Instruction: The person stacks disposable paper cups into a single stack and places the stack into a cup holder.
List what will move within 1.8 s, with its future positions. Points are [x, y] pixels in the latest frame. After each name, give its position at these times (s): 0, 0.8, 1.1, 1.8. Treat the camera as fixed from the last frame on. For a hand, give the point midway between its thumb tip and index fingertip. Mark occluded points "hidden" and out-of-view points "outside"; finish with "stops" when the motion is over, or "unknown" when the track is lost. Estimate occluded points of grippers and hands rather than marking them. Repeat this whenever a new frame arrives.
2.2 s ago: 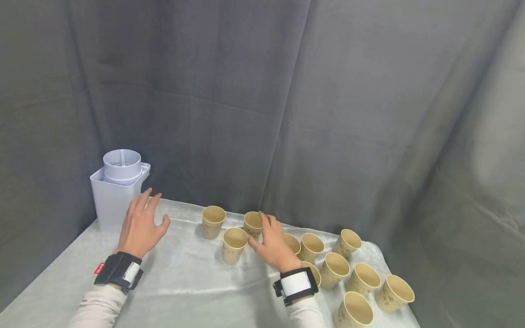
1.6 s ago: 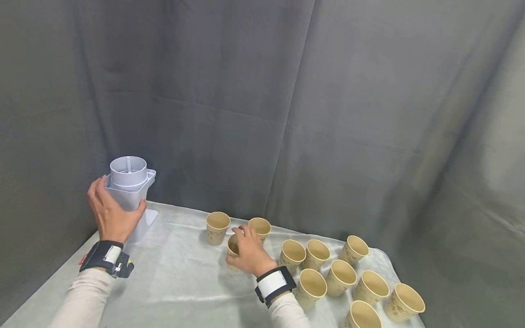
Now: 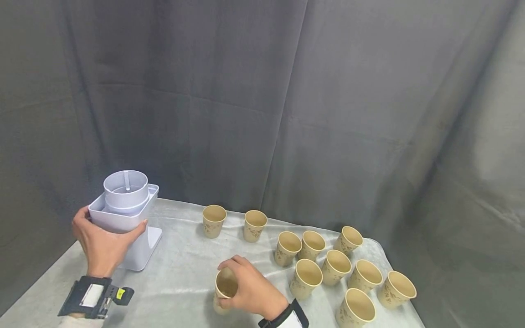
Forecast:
left hand: [127, 212] [137, 224] [194, 258] [236, 291]
right hand: [222, 278] [218, 280] [233, 239] [220, 214]

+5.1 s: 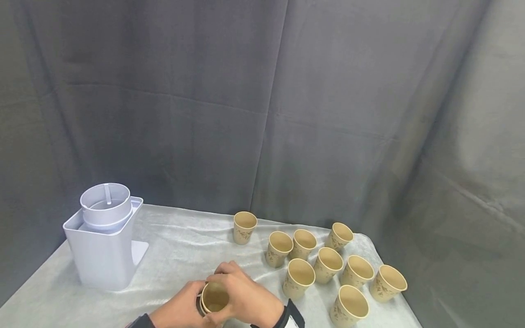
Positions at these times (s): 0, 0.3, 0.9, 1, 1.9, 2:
right hand: [210, 297] [210, 302] [209, 286] [212, 267] [234, 210] [235, 213]

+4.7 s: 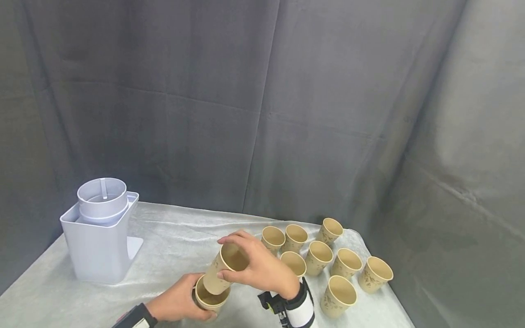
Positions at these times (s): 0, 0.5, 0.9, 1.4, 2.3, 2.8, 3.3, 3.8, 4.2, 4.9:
tan paper cup: [226, 267] [216, 281] [214, 286] stops
tan paper cup: [293, 266] [293, 266] [293, 266] [293, 266] [293, 266] [289, 273] [288, 271] [289, 267] [285, 242] [249, 257]
right hand: [222, 254] [211, 270] [208, 274] [208, 282] [228, 262] [279, 250] [281, 257] [283, 251] [287, 227] [250, 240]

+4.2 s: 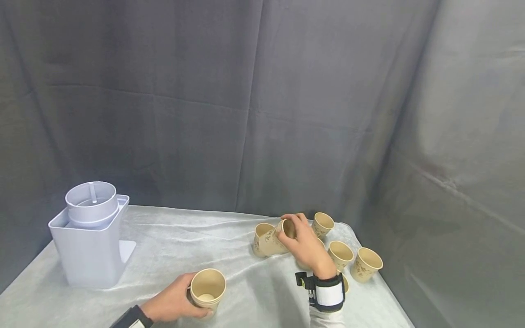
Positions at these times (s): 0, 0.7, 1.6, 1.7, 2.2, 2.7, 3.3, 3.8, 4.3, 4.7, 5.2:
tan paper cup: [277, 237] [241, 251] [213, 277] [212, 278] [208, 282] [205, 286] [205, 288] [209, 287] stops
right hand: [280, 222] [243, 236] [211, 266] [210, 267] [204, 274] [201, 282] [200, 283] [244, 231] [254, 224] [254, 227] [255, 229]

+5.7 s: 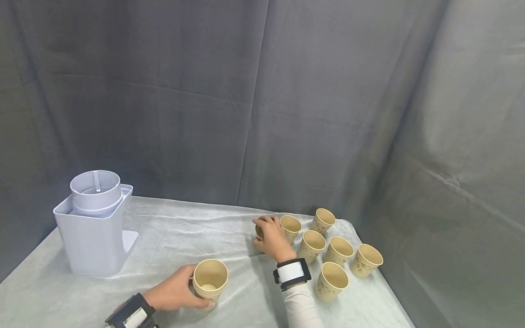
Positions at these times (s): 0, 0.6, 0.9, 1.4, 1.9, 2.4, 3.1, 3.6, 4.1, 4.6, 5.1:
tan paper cup: [263, 232] [254, 223] [249, 225] [239, 240] [221, 258] [212, 267] [208, 274] [207, 277] [209, 277] stops
right hand: [256, 225] [252, 215] [249, 211] [238, 223] [219, 239] [209, 255] [206, 264] [206, 273] [210, 268] [288, 255] [320, 266]

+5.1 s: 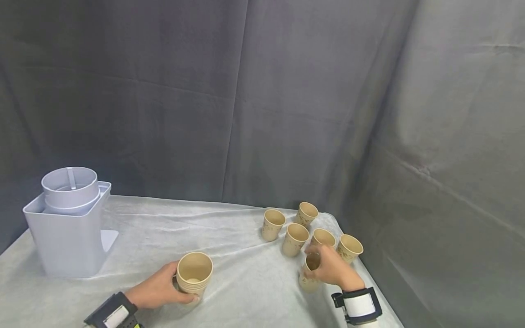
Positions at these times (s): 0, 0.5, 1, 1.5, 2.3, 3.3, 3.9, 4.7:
tan paper cup: [311, 272] [311, 272] [300, 255] [272, 228] [221, 234] [201, 256] [195, 264] [192, 269]
right hand: [304, 257] [305, 259] [295, 240] [269, 214] [223, 220] [199, 245] [190, 257] [187, 265]

